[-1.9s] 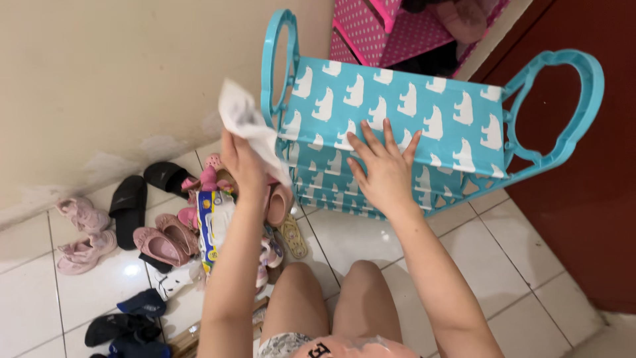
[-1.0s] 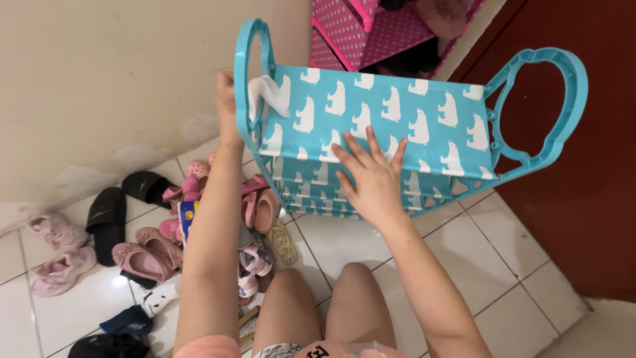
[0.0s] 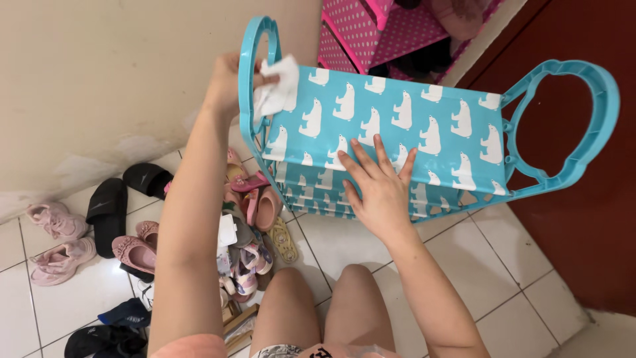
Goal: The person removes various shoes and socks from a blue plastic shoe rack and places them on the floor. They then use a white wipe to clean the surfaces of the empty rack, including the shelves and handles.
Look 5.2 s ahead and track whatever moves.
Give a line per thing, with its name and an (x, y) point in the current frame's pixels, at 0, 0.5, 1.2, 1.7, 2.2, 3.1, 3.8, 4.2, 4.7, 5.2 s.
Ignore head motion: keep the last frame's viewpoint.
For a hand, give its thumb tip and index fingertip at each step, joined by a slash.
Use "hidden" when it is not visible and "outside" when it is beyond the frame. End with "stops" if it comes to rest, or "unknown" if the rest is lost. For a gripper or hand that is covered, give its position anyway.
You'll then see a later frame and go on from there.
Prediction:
white cleaning wipe: (278, 87) (273, 53) (184, 84) (279, 53) (287, 72) (321, 70) (467, 153) (503, 119) (543, 69) (470, 89)
left hand: (274, 81)/(268, 69) (259, 47)/(247, 48) (183, 88)/(168, 83) (249, 37)/(279, 51) (248, 52)/(288, 60) (315, 100)/(316, 77) (458, 190)/(482, 169) (463, 162)/(487, 141) (502, 80)/(544, 70) (456, 74)/(478, 59)
right hand: (346, 183)/(340, 155) (349, 188)/(341, 162) (348, 192)/(341, 166) (346, 191)/(340, 163) (348, 190)/(342, 163) (485, 181)/(541, 159) (516, 190)/(543, 152) (519, 184)/(542, 155) (472, 158)/(476, 151) (469, 161)/(474, 157)

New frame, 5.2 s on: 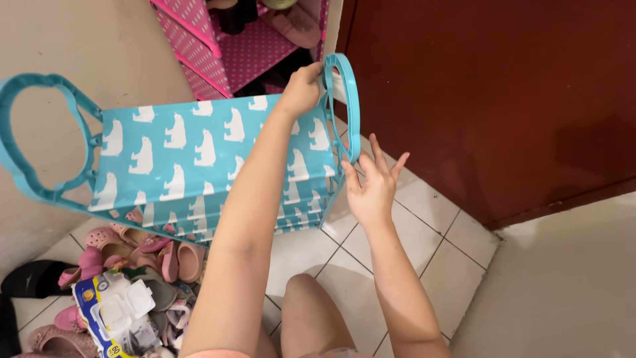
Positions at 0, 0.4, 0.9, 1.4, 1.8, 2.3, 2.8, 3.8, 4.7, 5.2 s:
white cleaning wipe: (336, 87) (308, 68) (301, 76) (337, 99) (335, 122) (332, 151) (323, 77) hidden (138, 197) hidden
left hand: (319, 77)/(332, 59) (298, 81)/(299, 62) (329, 96)/(338, 74) (329, 131)/(351, 101) (333, 145)/(352, 123) (344, 133)/(346, 104) (306, 69)/(312, 64) (334, 219)/(343, 208) (170, 219)/(149, 202) (313, 162)/(295, 139)
right hand: (342, 161)/(347, 154) (345, 159)/(349, 150) (345, 159)/(349, 155) (345, 158)/(349, 152) (345, 159)/(347, 151) (347, 159)/(360, 132) (349, 162)/(362, 140) (364, 187)/(373, 153) (271, 184)/(279, 148) (267, 187)/(261, 151)

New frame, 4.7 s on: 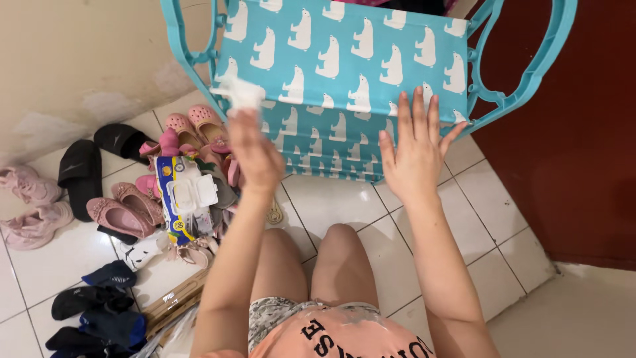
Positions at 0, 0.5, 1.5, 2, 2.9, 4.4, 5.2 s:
white cleaning wipe: (241, 94) hidden hidden hidden hidden hidden (346, 166)
left hand: (261, 129)/(251, 103) (404, 124)/(397, 92) (367, 82)/(368, 58) (347, 153)/(355, 126) (388, 166)/(394, 143) (326, 83)/(323, 64) (337, 190)/(348, 172)
right hand: (382, 130)/(403, 94) (370, 132)/(383, 91) (371, 127)/(380, 87) (370, 134)/(379, 94) (362, 148)/(373, 104) (368, 139)/(382, 96) (362, 193)/(379, 166)

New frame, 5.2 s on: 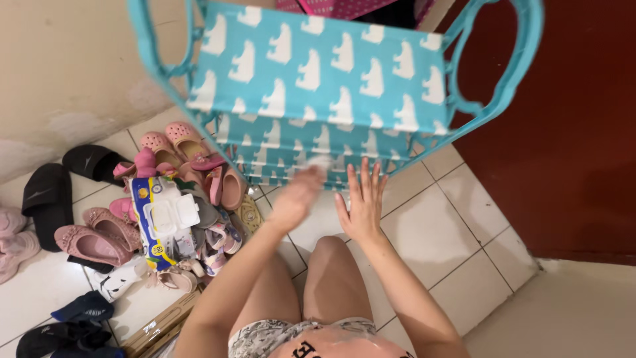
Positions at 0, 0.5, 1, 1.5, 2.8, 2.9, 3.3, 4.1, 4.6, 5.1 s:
white cleaning wipe: (318, 164) (279, 155) (246, 148) hidden hidden (298, 134) (309, 136) (333, 140) (246, 163) (296, 162)
left hand: (311, 191)/(321, 170) (326, 165)/(315, 151) (272, 169)/(259, 149) (353, 181)/(369, 164) (309, 163)/(310, 146) (303, 156)/(301, 140) (293, 118)/(281, 108) (316, 161)/(332, 152) (244, 189)/(248, 170) (317, 180)/(311, 171)
right hand: (336, 192)/(351, 162) (338, 194)/(353, 163) (347, 193)/(363, 162) (369, 202)/(379, 168) (345, 180)/(361, 153) (333, 180)/(344, 151) (333, 178)/(351, 147) (336, 177)/(357, 145) (337, 176)/(342, 150) (341, 168)/(345, 143)

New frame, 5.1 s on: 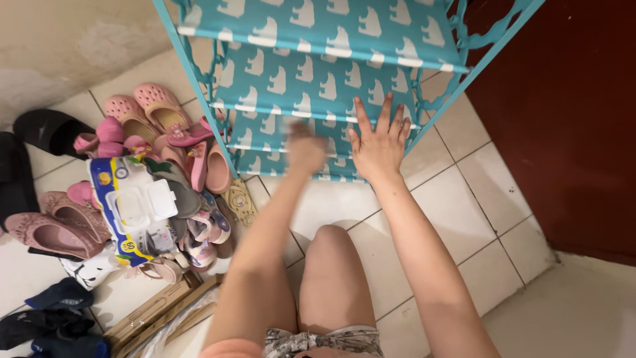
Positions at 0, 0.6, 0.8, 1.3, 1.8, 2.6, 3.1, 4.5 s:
white cleaning wipe: (295, 124) hidden hidden hidden hidden (231, 155) hidden hidden
left hand: (319, 145)/(311, 136) (300, 128)/(290, 115) (282, 110)/(270, 98) (368, 111)/(364, 96) (358, 162)/(359, 150) (235, 183)/(235, 163) (272, 171)/(261, 154) (287, 115)/(281, 104)

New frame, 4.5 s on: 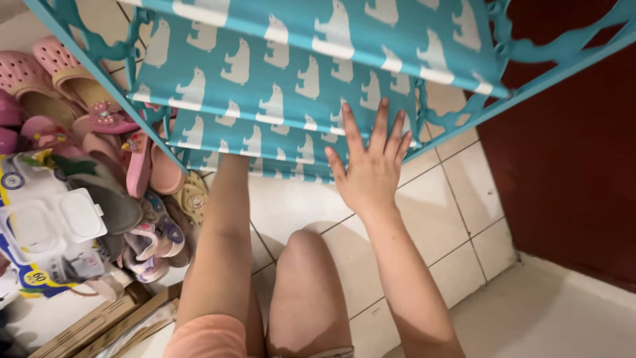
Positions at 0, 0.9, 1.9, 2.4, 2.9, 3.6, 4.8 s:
white cleaning wipe: hidden hidden (251, 221) (251, 250) (265, 277) (193, 330) outside
left hand: (255, 105)/(247, 89) (275, 181)/(267, 166) (224, 232)/(229, 224) (234, 281)/(233, 277) (246, 316)/(250, 289) (129, 321)/(136, 326) outside
right hand: (326, 149)/(345, 108) (331, 161)/(350, 121) (322, 192)/(335, 155) (300, 238)/(287, 233) (286, 281)/(279, 274) (290, 259)/(292, 243) (71, 304)/outside

